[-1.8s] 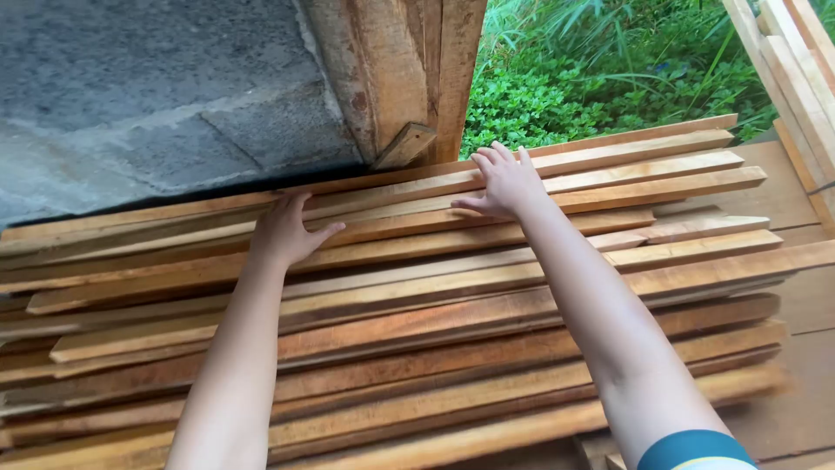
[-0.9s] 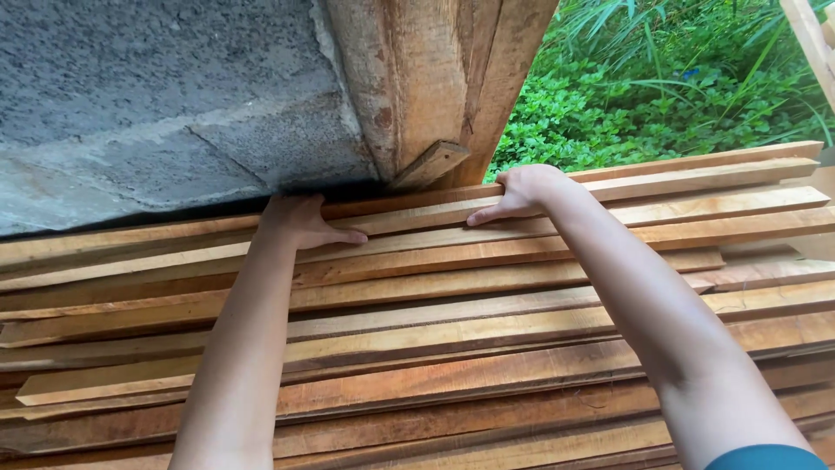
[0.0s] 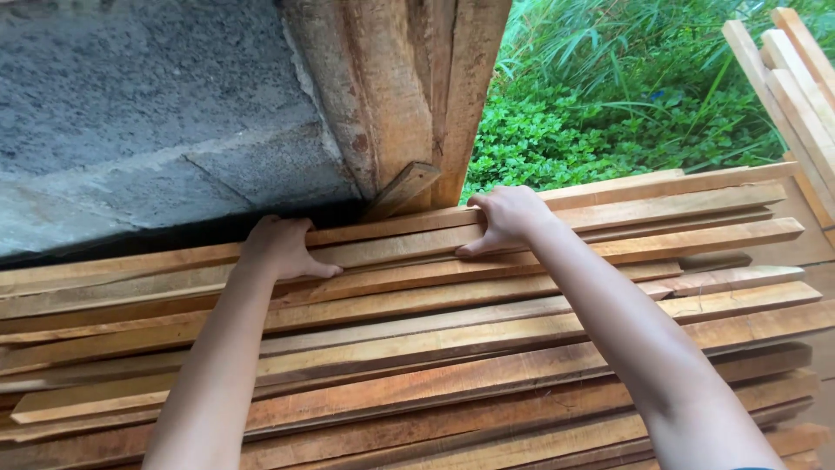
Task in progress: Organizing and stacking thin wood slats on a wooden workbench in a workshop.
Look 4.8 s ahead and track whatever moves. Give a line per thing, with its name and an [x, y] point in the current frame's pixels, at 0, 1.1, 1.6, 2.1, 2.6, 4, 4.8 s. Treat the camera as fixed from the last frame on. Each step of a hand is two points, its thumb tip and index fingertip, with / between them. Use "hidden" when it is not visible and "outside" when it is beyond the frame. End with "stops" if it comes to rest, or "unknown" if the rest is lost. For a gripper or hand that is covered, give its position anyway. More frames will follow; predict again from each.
long pale wood slat: [404, 245] [412, 231] [414, 278] [430, 324] [464, 461] outside outside
long greyish-tan wood slat: hidden hidden hidden hidden [451, 426] [398, 464] [398, 464]
orange-brown wood slat: [404, 225] [413, 251] [416, 302] [432, 350] outside outside outside
left hand: [340, 274]/[307, 231] [347, 284]/[316, 236] [334, 328]/[310, 282] [331, 374]/[310, 316] outside/[348, 463] outside outside
right hand: [464, 256]/[474, 210] [469, 264]/[481, 217] [503, 313]/[510, 262] [541, 351]/[539, 301] [596, 449]/[566, 401] outside outside

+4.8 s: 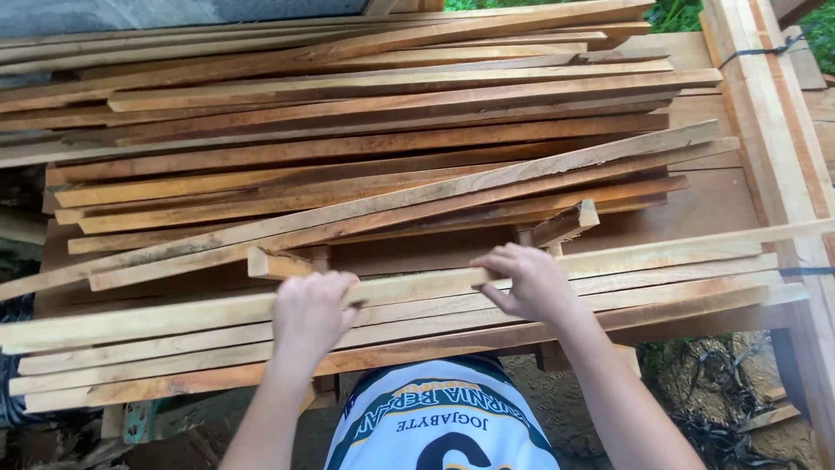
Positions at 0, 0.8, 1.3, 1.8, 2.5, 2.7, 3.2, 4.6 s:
long pale wood slat: [417, 285] [397, 332] [413, 330] [413, 332] [408, 332] [402, 323] [410, 320] [403, 305]
left hand: [344, 309]/[349, 284] [391, 363]/[378, 324] [392, 368]/[377, 323] [396, 368]/[378, 325] [393, 360]/[384, 323] [394, 350]/[384, 319] [401, 353]/[385, 320] [399, 367]/[400, 344]
right hand: [483, 287]/[477, 269] [458, 336]/[462, 312] [454, 337]/[465, 314] [448, 341]/[461, 317] [443, 344]/[458, 318] [444, 340]/[457, 315] [441, 335]/[447, 310] [465, 365]/[462, 332]

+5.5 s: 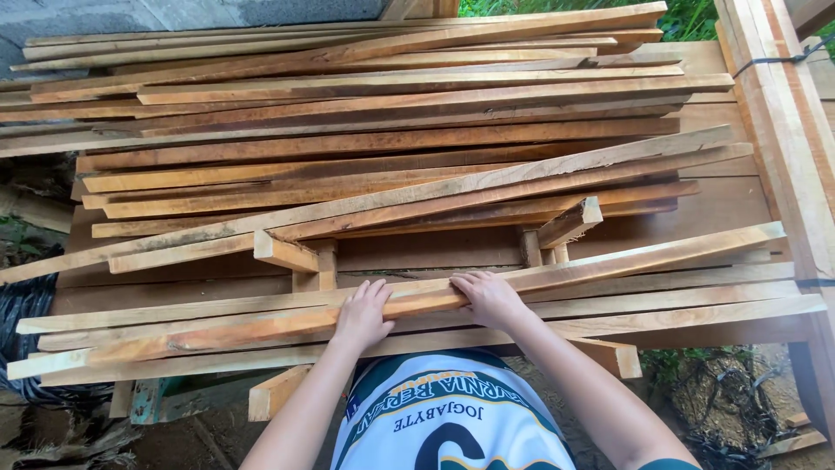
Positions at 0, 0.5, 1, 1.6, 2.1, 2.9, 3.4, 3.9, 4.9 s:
long pale wood slat: [407, 305] [412, 313] [413, 332] [423, 339] stops
reddish slat with dark stains: [428, 295] [432, 295] [433, 300] [438, 289] [438, 289] [432, 284] [427, 318] [426, 324] [439, 324]
left hand: [388, 324]/[389, 293] [394, 315]/[394, 295] [398, 317]/[399, 295] [388, 355]/[388, 333] [384, 359]/[385, 337] [398, 307]/[385, 277] [413, 295]/[386, 288] [404, 312]/[385, 282] [418, 337]/[409, 320]
right hand: [464, 312]/[454, 282] [461, 308]/[461, 285] [457, 311]/[458, 289] [478, 344]/[477, 321] [477, 351]/[473, 328] [457, 293]/[465, 274] [454, 327]/[457, 306] [450, 326]/[454, 311] [452, 338]/[461, 318]

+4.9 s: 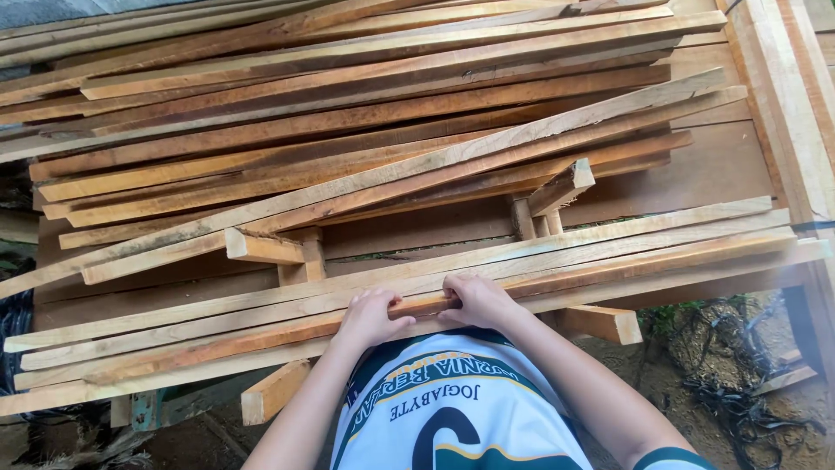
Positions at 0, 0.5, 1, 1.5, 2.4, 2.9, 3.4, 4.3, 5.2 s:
long greyish-tan wood slat: [368, 179] [368, 179] [368, 179] [368, 179] [368, 179] [368, 179] [368, 179] [403, 190] [418, 260]
reddish slat with dark stains: [428, 304] [427, 301] [426, 302] [427, 303] [423, 268] [421, 264] [414, 245] stops
left hand: [409, 320]/[399, 303] [412, 323]/[399, 298] [410, 322]/[400, 299] [409, 323]/[400, 299] [391, 290]/[391, 267] [388, 281]/[385, 261] [380, 250]/[376, 235] [340, 215]/[340, 204] [400, 289]/[383, 267]
right hand: [443, 317]/[451, 297] [438, 310]/[438, 287] [435, 309]/[439, 289] [435, 313]/[440, 291] [431, 281]/[430, 254] [430, 275]/[429, 254] [415, 228]/[416, 222] [453, 186]/[454, 166] [441, 270]/[457, 250]

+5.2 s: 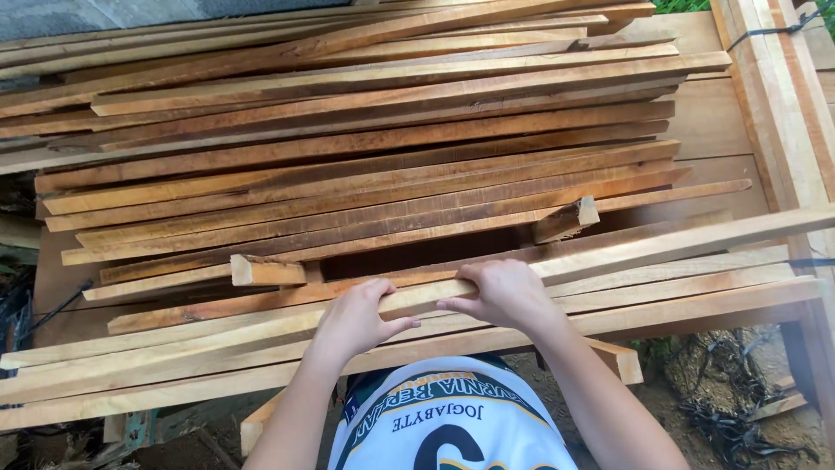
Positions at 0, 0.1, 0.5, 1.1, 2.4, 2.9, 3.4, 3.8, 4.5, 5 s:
long greyish-tan wood slat: [424, 295] [419, 300] [415, 308] [415, 326] [410, 328] stops
left hand: [405, 325]/[389, 301] [408, 327]/[390, 307] [405, 324]/[394, 302] [403, 339]/[397, 314] [406, 339]/[394, 323] [409, 347]/[388, 323] [410, 363]/[388, 317] [405, 364]/[390, 315] [416, 314]/[392, 285] [395, 281]/[381, 289]
right hand: [447, 308]/[462, 286] [440, 313]/[454, 290] [444, 317]/[446, 291] [440, 332]/[444, 317] [425, 337]/[431, 317] [427, 335]/[431, 316] [420, 319]/[428, 282] [415, 311]/[428, 279] [415, 304]/[427, 281] [424, 292]/[428, 277]

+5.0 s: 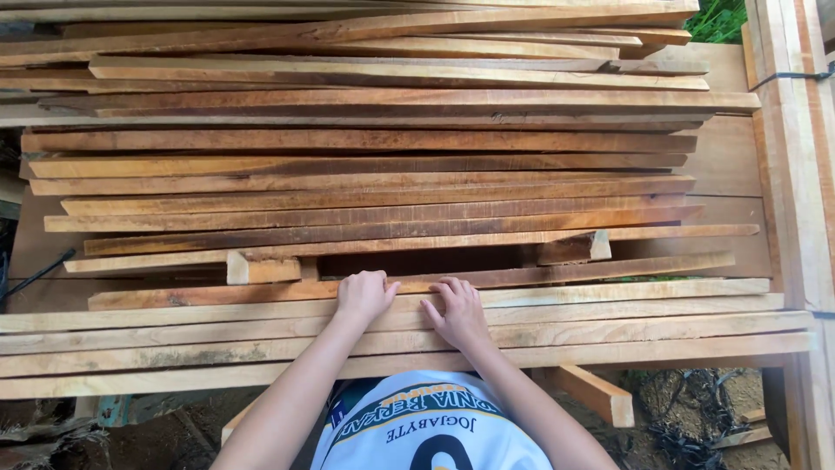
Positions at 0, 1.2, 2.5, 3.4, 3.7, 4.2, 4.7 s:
orange-brown wood slat: [411, 243] [425, 216] [416, 320] [411, 323] [408, 322] [401, 315] [402, 314]
left hand: [395, 289]/[379, 295] [358, 239]/[354, 219] [384, 334]/[378, 314] [411, 345]/[384, 293] [401, 345]/[384, 295] stops
right hand: [425, 305]/[431, 290] [472, 232]/[477, 204] [458, 331]/[469, 311] [433, 335]/[443, 315] [427, 334]/[436, 316] [420, 336]/[419, 316] [413, 327]/[415, 317]

